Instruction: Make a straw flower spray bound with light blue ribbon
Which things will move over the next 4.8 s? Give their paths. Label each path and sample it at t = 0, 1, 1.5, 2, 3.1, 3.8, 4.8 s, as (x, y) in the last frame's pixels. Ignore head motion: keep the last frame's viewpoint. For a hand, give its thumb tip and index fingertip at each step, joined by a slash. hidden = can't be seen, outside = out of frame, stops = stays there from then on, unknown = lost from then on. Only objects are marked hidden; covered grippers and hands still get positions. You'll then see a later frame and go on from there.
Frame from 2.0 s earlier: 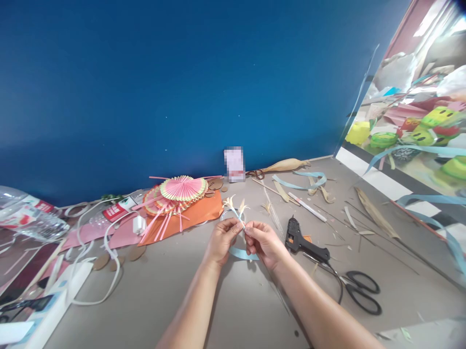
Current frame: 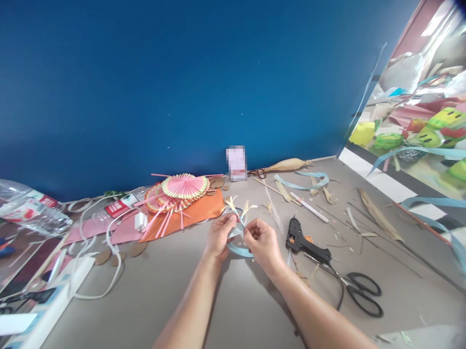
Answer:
light blue ribbon strip: (239, 250) (236, 250) (245, 254) (243, 255) (248, 258) (248, 258) (242, 253)
left hand: (237, 216)/(238, 221) (234, 216)/(234, 221) (245, 221)/(247, 221) (246, 222)/(248, 226) (251, 227)/(251, 235) (250, 226)/(250, 234) (242, 224)/(245, 224)
right hand: (245, 231)/(247, 235) (244, 235)/(245, 239) (247, 228)/(250, 233) (246, 227)/(249, 233) (251, 223)/(254, 219) (250, 221)/(253, 216) (244, 226)/(247, 231)

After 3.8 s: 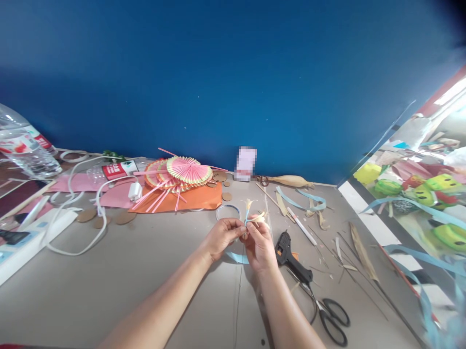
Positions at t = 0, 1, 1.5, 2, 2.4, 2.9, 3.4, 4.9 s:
straw flower spray on a thin stem: (247, 220) (238, 215) (237, 216) (237, 215) (241, 214) (216, 200) (257, 233) (255, 233)
light blue ribbon strip: (237, 258) (232, 252) (230, 250) (233, 249) (236, 251) (221, 240) (250, 273) (249, 264)
left hand: (248, 227)/(245, 235) (240, 223)/(241, 224) (239, 224)/(237, 226) (241, 224)/(240, 227) (243, 223)/(240, 226) (218, 205)/(214, 206) (263, 249)/(257, 253) (256, 246)/(254, 251)
right hand: (249, 223)/(252, 219) (242, 226)/(242, 232) (242, 225)/(242, 231) (243, 227)/(244, 231) (244, 227)/(245, 232) (266, 305)/(266, 313) (269, 260)/(264, 262) (259, 250)/(262, 259)

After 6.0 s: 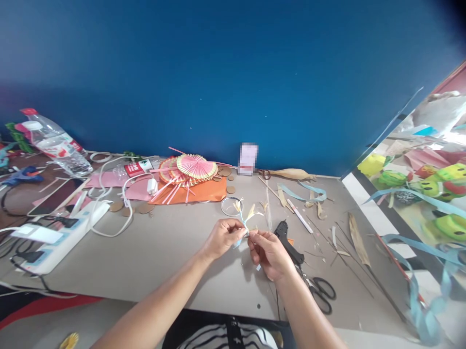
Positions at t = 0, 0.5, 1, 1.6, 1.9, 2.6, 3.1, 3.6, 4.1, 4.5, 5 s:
straw flower spray on a thin stem: (245, 222) (249, 223) (247, 224) (249, 218) (250, 218) (251, 220) (249, 220) (249, 220) (244, 216) (244, 214) (246, 212)
light blue ribbon strip: (239, 242) (246, 238) (238, 251) (235, 243) (234, 243) (237, 248) (237, 246) (234, 250) (237, 246) stops
left hand: (246, 231)/(245, 236) (249, 233)/(250, 236) (250, 231)/(253, 236) (249, 222)/(251, 227) (251, 224)/(252, 228) (251, 226)/(251, 229) (249, 228)/(249, 230) (250, 228)/(249, 232) (249, 225)/(247, 229) (247, 220)/(246, 224) (250, 221)/(248, 226)
right hand: (251, 231)/(252, 242) (251, 235)/(255, 242) (254, 236)/(252, 243) (253, 224)/(254, 231) (252, 228)/(256, 235) (252, 233)/(253, 238) (254, 229)/(253, 236) (253, 235)/(254, 238) (251, 228)/(250, 232) (249, 227)/(248, 226) (250, 225)/(254, 230)

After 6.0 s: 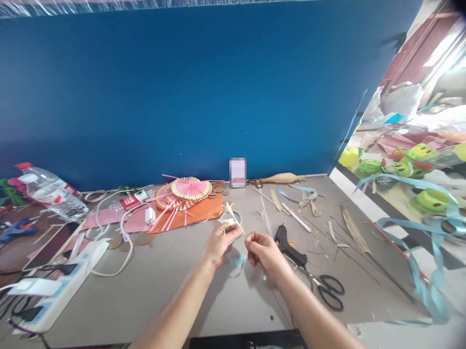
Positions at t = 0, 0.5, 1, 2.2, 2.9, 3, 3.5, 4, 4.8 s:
straw flower spray on a thin stem: (236, 224) (235, 226) (222, 223) (232, 228) (233, 233) (233, 234) (232, 230) (232, 235) (241, 240)
light blue ribbon strip: (238, 262) (237, 265) (238, 259) (242, 269) (263, 262) (263, 262) (254, 239) (239, 250) (243, 255)
left hand: (243, 229)/(240, 232) (245, 233)/(242, 237) (232, 225)/(229, 229) (238, 234)/(237, 239) (239, 240)/(241, 240) (240, 241)/(243, 239) (237, 239)/(235, 242) (239, 243)/(237, 246) (243, 248)/(243, 248)
right hand: (246, 242)/(249, 245) (248, 235)/(249, 242) (243, 265)/(234, 253) (249, 252)/(240, 254) (260, 245)/(258, 240) (259, 246)/(255, 235) (270, 238)/(270, 223) (241, 249)/(243, 250) (246, 252)/(246, 255)

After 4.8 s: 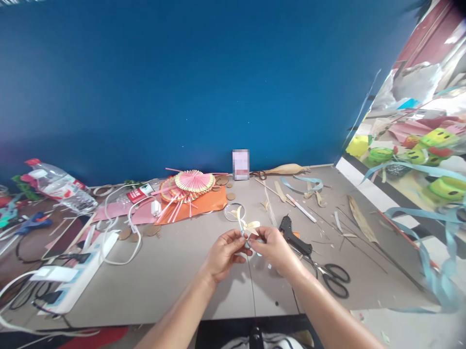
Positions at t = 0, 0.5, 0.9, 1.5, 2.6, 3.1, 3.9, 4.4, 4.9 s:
straw flower spray on a thin stem: (245, 230) (243, 229) (243, 229) (244, 229) (237, 222) (240, 223) (239, 227) stops
light blue ribbon strip: (248, 244) (255, 254) (258, 254) (245, 250) (239, 245) (244, 254) (253, 239) (251, 244) (251, 250)
left hand: (247, 238)/(248, 238) (245, 238)/(245, 236) (245, 238)/(243, 237) (246, 238)/(245, 237) (243, 226)/(242, 227) (247, 229)/(245, 232) (245, 232)/(242, 236) (246, 238)/(243, 243) (243, 237)/(241, 238)
right hand: (250, 241)/(251, 245) (251, 241)/(256, 245) (245, 241)/(251, 244) (241, 249)/(245, 255) (238, 256)/(246, 266) (260, 235)/(250, 244) (255, 242)/(247, 234) (260, 245)/(251, 241) (252, 245)/(253, 250)

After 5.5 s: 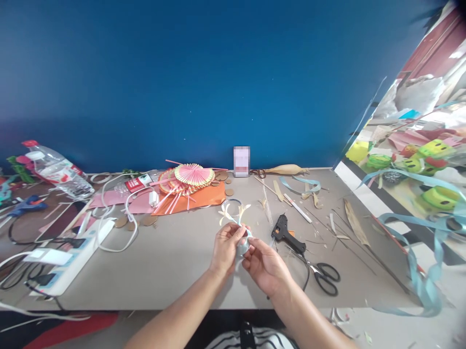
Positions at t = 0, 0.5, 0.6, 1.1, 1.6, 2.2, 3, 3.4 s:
light blue ribbon strip: (244, 245) (264, 256) (262, 253) (254, 237) (247, 236) (241, 241) (242, 260) (243, 255)
left hand: (245, 228)/(242, 230) (237, 226)/(234, 229) (237, 227)/(232, 230) (240, 234)/(236, 236) (239, 231)/(233, 234) (241, 234)/(235, 237) (240, 228)/(237, 232) (242, 228)/(240, 230)
right hand: (249, 238)/(249, 237) (259, 235)/(255, 234) (263, 228)/(260, 228) (264, 228)/(257, 223) (271, 230)/(271, 209) (250, 246)/(238, 238) (246, 241)/(242, 249) (248, 243)/(244, 244)

